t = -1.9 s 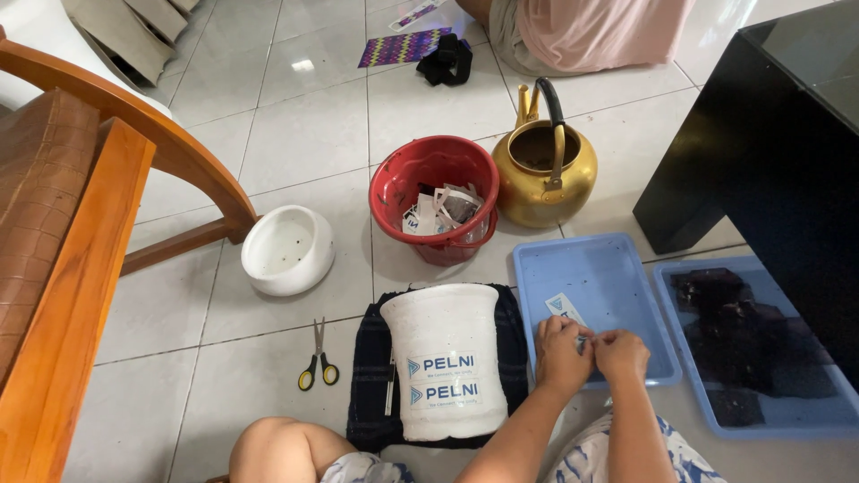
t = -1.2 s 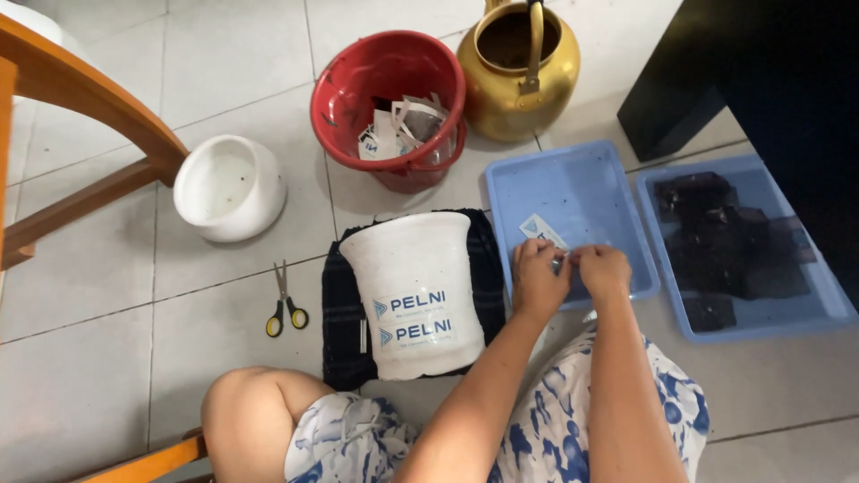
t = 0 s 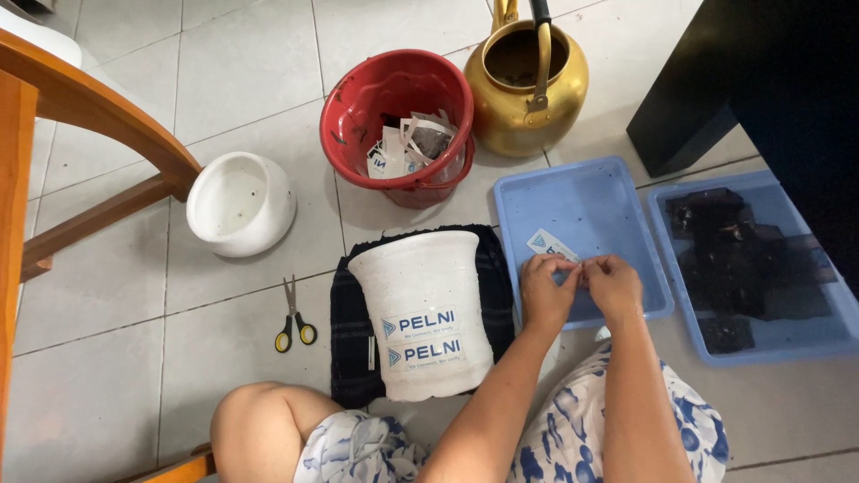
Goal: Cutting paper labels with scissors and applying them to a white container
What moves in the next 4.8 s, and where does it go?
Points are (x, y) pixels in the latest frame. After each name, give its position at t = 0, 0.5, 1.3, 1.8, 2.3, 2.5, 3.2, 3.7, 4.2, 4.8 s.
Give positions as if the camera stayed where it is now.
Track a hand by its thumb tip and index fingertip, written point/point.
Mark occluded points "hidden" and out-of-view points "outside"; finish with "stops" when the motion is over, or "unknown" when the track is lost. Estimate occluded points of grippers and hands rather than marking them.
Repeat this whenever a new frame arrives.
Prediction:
left hand: (579, 270)/(574, 271) (580, 273)/(575, 274) (577, 271)/(572, 275) (575, 267)/(571, 269) (572, 265)/(570, 266) (574, 267)/(571, 266) (596, 301)/(593, 291) (568, 306)/(566, 273) (571, 300)/(578, 259) (582, 299)/(575, 269)

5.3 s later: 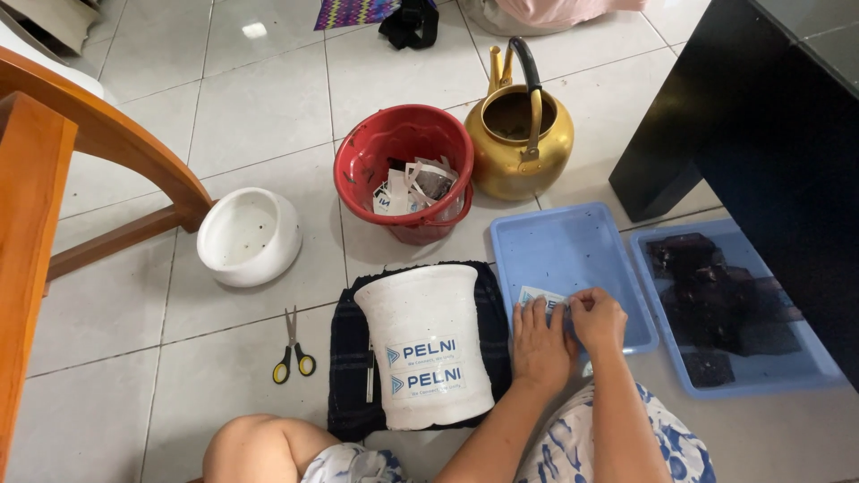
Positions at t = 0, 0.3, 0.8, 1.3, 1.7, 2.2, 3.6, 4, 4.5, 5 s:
clear PELNI decal: (545, 299) (547, 298) (549, 300) (549, 299) (551, 298) (558, 294) (562, 304) (555, 312) (580, 313) (571, 313)
left hand: (569, 334)/(562, 307) (568, 335)/(561, 308) (570, 335)/(562, 306) (569, 335)/(557, 303) (570, 336)/(551, 297) (571, 335)/(550, 291) (563, 339)/(549, 306) (574, 384)/(568, 348) (337, 322)/(337, 297) (333, 304)/(333, 281)
right hand: (575, 303)/(575, 302) (575, 301)/(576, 301) (578, 300)/(579, 300) (577, 298)/(576, 296) (579, 291)/(578, 290) (582, 284)/(579, 284) (596, 294)/(594, 296) (593, 300)/(591, 300) (596, 305)/(599, 308) (587, 306)/(590, 309)

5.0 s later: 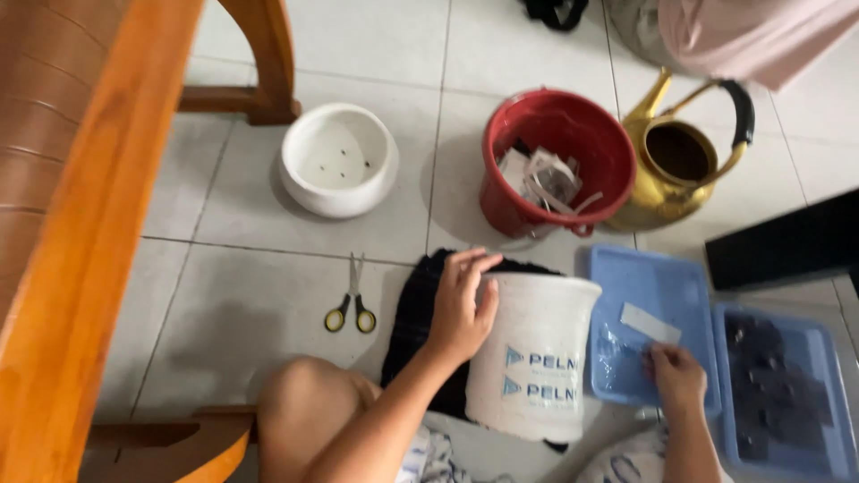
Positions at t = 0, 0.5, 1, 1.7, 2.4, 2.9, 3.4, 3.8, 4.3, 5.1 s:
clear PELNI decal: (628, 347) (663, 350) (560, 338) (560, 338) (560, 338) (560, 338) (555, 335) (554, 335) (552, 328) (552, 328)
slim metal craft knife: (440, 350) (440, 350) (440, 350) (440, 350) (440, 350) (440, 350) (440, 350) (440, 350) (440, 350) (526, 328)
left hand: (492, 282)/(498, 258) (485, 282)/(488, 259) (476, 280)/(481, 259) (538, 329)/(501, 259) (535, 330)/(505, 259) (516, 311)/(492, 258) (507, 303)/(488, 258) (489, 301)/(484, 274) (468, 300)/(465, 300) (518, 361)/(512, 351)
right hand: (657, 350)/(655, 352) (684, 334)/(679, 330) (472, 354)/(480, 317) (641, 346)/(640, 352) (538, 324)/(529, 324) (584, 330)/(572, 299) (549, 323)/(540, 313) (557, 340)/(554, 328) (580, 368)/(584, 353) (612, 415)/(600, 397)

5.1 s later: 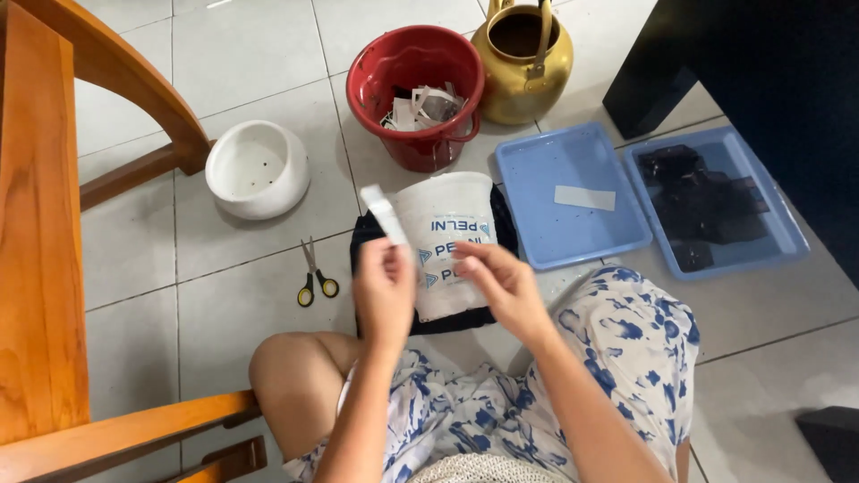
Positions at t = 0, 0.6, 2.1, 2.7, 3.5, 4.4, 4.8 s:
clear PELNI decal: (456, 225) (456, 225) (464, 229) (343, 199) (368, 230) (398, 250) (403, 245)
slim metal craft knife: (387, 220) (540, 214) (513, 226) (388, 253) (383, 285) stops
left hand: (401, 251)/(396, 246) (493, 206)/(498, 190) (472, 220)/(475, 217) (317, 189)/(317, 179) (339, 250)/(318, 218) (392, 255)/(333, 223) (401, 259)/(320, 223)
right hand: (470, 256)/(459, 247) (550, 234)/(539, 234) (524, 236)/(525, 240) (410, 276)/(409, 261) (382, 259)/(382, 260) (424, 269)/(425, 265) (430, 266)/(432, 255)

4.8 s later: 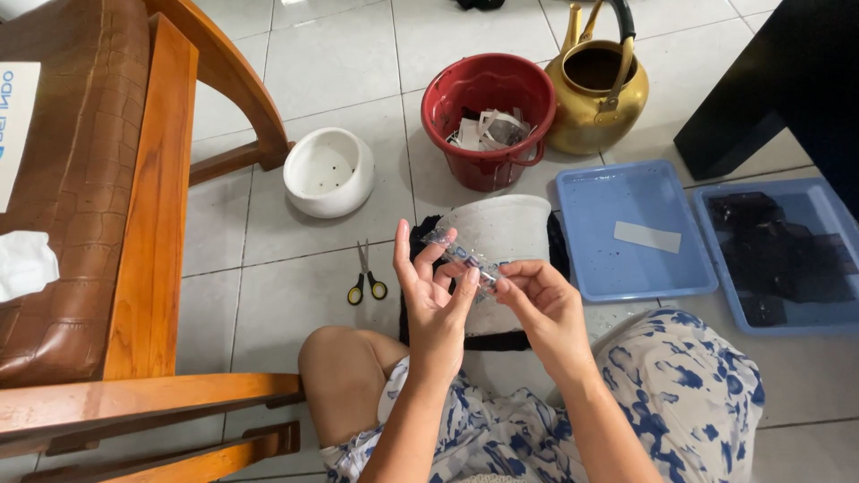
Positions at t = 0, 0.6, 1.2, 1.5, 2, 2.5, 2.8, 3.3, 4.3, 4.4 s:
clear PELNI decal: (466, 258) (470, 268) (480, 264) (479, 271) (478, 267) (485, 268) (522, 270) (637, 219) (605, 247) (605, 248)
left hand: (473, 269)/(399, 226) (473, 278)/(397, 228) (486, 283)/(411, 219) (484, 282)/(410, 219) (476, 278)/(404, 221) (477, 281)/(417, 226) (492, 289)/(443, 237) (605, 336)/(595, 297) (640, 274)/(618, 248) (640, 277)/(619, 248)
right hand: (496, 280)/(499, 270) (501, 284)/(500, 277) (505, 289)/(502, 289) (510, 290)/(508, 298) (526, 275)/(516, 277) (523, 278)/(513, 286) (562, 262)/(551, 267) (646, 207)/(639, 209) (635, 250)/(633, 251) (635, 247)/(632, 251)

